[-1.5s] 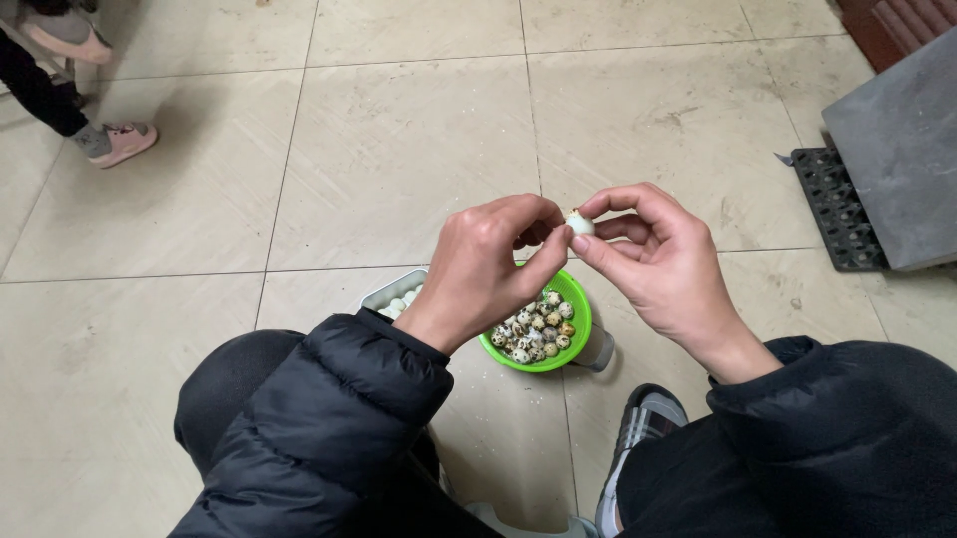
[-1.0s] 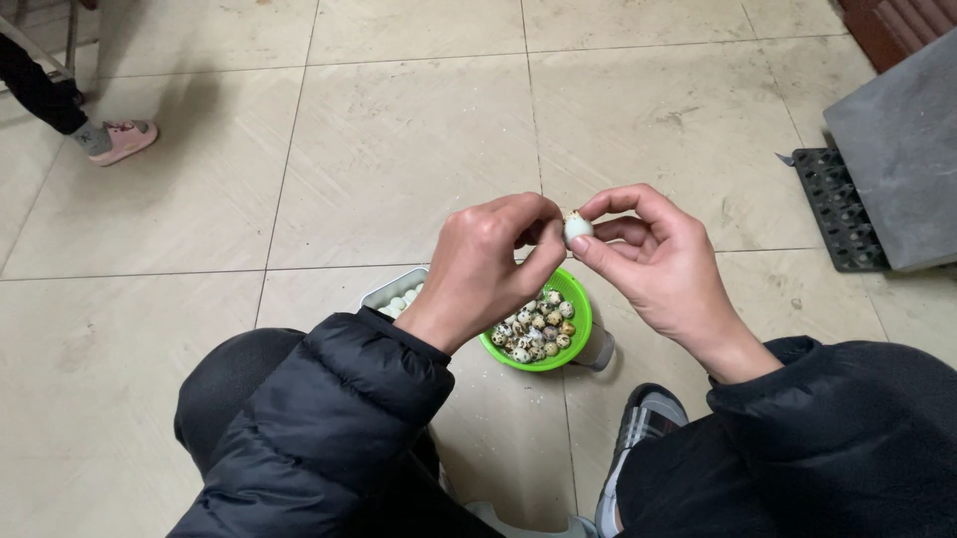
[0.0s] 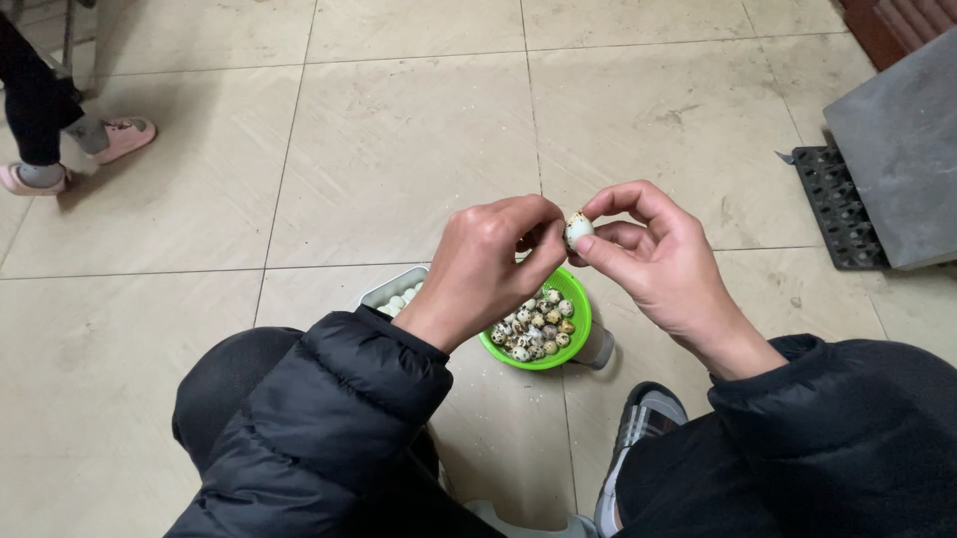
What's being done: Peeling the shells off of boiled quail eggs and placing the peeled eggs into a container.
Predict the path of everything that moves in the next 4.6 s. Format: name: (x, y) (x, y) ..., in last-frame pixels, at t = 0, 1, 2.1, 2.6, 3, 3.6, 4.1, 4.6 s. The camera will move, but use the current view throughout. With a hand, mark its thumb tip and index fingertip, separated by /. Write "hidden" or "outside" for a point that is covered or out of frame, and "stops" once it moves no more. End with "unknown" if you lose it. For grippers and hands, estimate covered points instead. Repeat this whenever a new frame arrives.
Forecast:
left hand: (558, 227)/(560, 233) (566, 230)/(566, 231) (566, 240)/(580, 220) (563, 241)/(581, 229) (563, 239)/(576, 231) (563, 230)/(564, 225) (567, 229)/(565, 222) (564, 228)/(566, 218)
right hand: (576, 246)/(589, 210) (578, 245)/(588, 203) (592, 228)/(584, 200) (588, 232)/(584, 200) (588, 229)/(585, 199) (576, 239)/(589, 195) stops

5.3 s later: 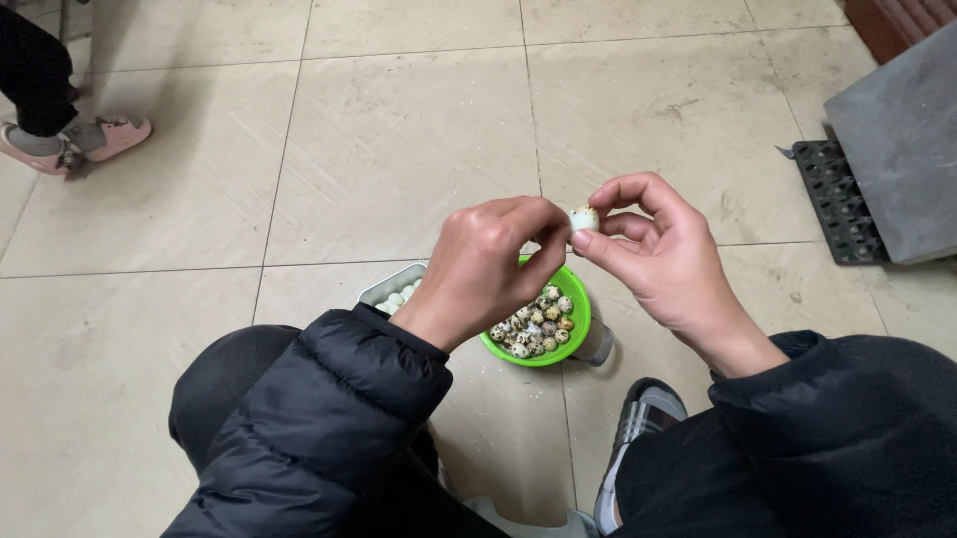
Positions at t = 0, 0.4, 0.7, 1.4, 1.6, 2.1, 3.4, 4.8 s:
left hand: (561, 231)/(561, 234) (560, 221)/(556, 230) (563, 227)/(564, 223) (558, 225)/(560, 225) (564, 228)/(564, 221) (563, 224)/(568, 214) (565, 247)/(568, 244) (560, 229)/(558, 229)
right hand: (573, 237)/(595, 198) (587, 225)/(597, 184) (576, 240)/(596, 201) (580, 237)/(593, 200) (582, 231)/(594, 197) (599, 218)/(595, 189) (593, 221)/(576, 207) (581, 236)/(583, 201)

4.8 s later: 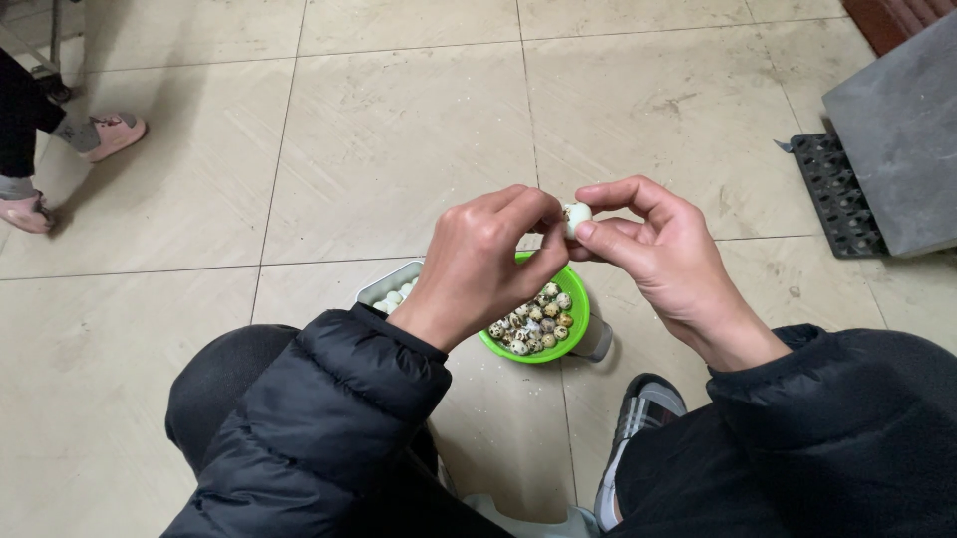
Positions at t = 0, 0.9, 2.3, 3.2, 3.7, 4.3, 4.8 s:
right hand: (580, 233)/(581, 197) (578, 235)/(578, 199) (586, 223)/(568, 208) stops

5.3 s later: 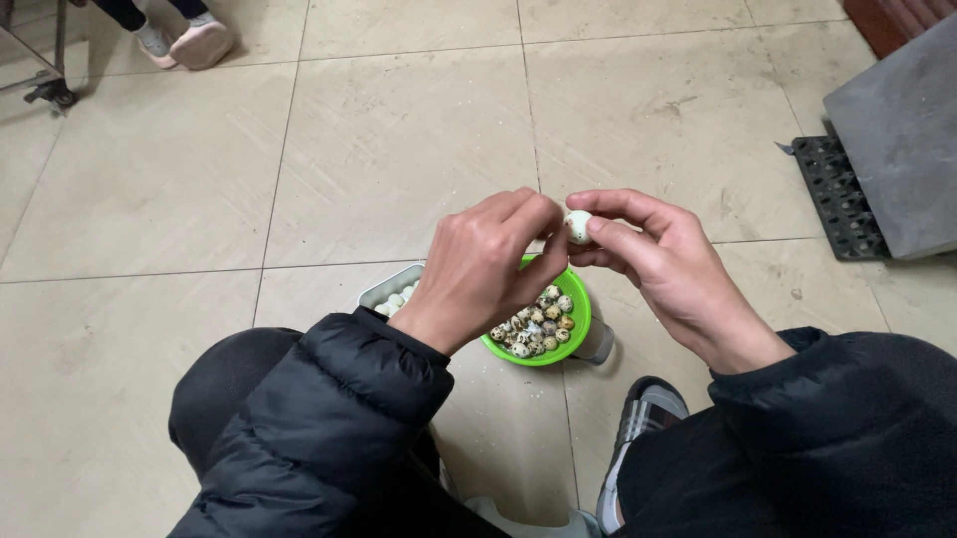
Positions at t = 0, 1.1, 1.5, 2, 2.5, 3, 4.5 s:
left hand: (557, 231)/(550, 236) (568, 233)/(571, 223) (565, 230)/(558, 232) (559, 227)/(571, 218) (565, 237)/(559, 237) (565, 234)/(563, 234) (552, 229)/(554, 236)

